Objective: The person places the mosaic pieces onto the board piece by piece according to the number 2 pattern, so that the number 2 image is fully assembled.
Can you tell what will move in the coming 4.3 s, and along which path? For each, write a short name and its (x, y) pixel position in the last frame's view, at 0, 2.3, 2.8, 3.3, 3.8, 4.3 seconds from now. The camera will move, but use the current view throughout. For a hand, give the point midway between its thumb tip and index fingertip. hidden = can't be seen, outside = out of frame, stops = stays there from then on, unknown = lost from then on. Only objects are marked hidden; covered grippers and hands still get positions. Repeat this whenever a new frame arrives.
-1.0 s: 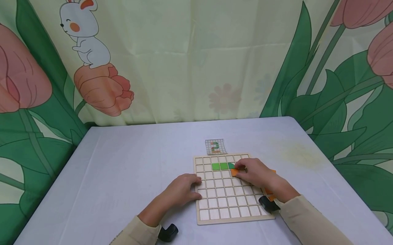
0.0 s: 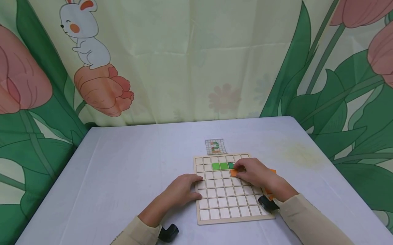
right hand: (237, 173) (267, 176) (269, 179) (268, 179) (267, 178) (269, 175)

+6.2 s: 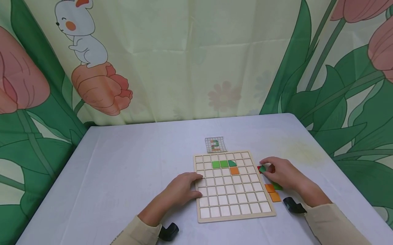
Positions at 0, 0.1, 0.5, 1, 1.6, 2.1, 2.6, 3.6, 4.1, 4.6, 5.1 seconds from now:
dark green quarter-circle tile: (263, 169) (263, 169) (263, 169) (260, 169) (250, 171) (241, 174) (239, 178) stops
right hand: (264, 170) (264, 171) (264, 171) (261, 170) (250, 171) (242, 175) (239, 177) (241, 176) (240, 176) (241, 174) (250, 167)

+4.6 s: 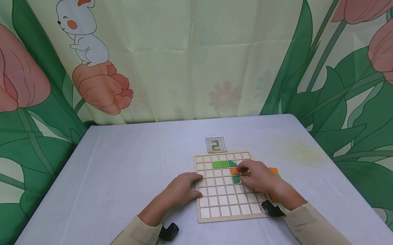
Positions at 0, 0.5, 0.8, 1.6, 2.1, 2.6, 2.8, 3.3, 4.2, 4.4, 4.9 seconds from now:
orange square tile: (274, 171) (274, 171) (274, 171) (274, 171) (274, 171) (273, 169) (272, 169) (272, 169) (263, 166) (259, 166) (245, 167)
right hand: (241, 175) (250, 167) (258, 167) (276, 170) (276, 170) (272, 171) (272, 170) (271, 170) (262, 166) (257, 167) (244, 167)

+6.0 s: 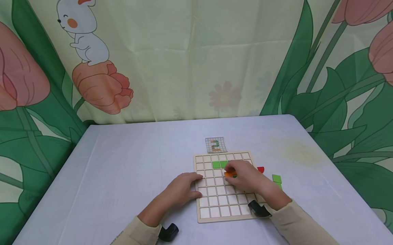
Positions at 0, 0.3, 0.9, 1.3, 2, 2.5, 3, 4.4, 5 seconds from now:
right hand: (227, 176) (226, 176) (225, 179) (226, 181) (229, 180) (228, 181) (230, 180) (264, 167) (263, 169)

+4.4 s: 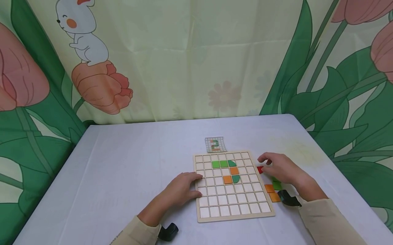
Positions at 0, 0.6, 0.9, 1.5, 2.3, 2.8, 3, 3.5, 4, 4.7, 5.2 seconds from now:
red quarter-circle tile: (260, 169) (261, 169) (261, 168) (260, 167) (262, 165) (263, 165) (263, 165) (255, 163) (240, 167) (224, 172) (221, 175)
right hand: (263, 167) (262, 169) (263, 169) (263, 168) (262, 168) (262, 168) (263, 166) (255, 164) (240, 168) (224, 172) (220, 176)

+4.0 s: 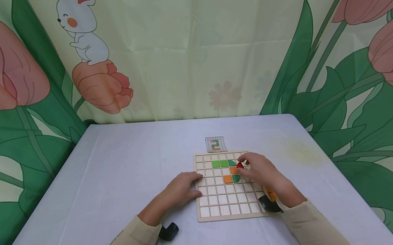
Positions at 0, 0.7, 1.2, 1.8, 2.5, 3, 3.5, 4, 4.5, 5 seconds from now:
red quarter-circle tile: (240, 166) (224, 172) (221, 175) (220, 177) stops
right hand: (240, 167) (224, 172) (221, 176) (220, 178) (220, 179) (220, 181) (223, 180) (230, 175) (245, 171) (261, 171)

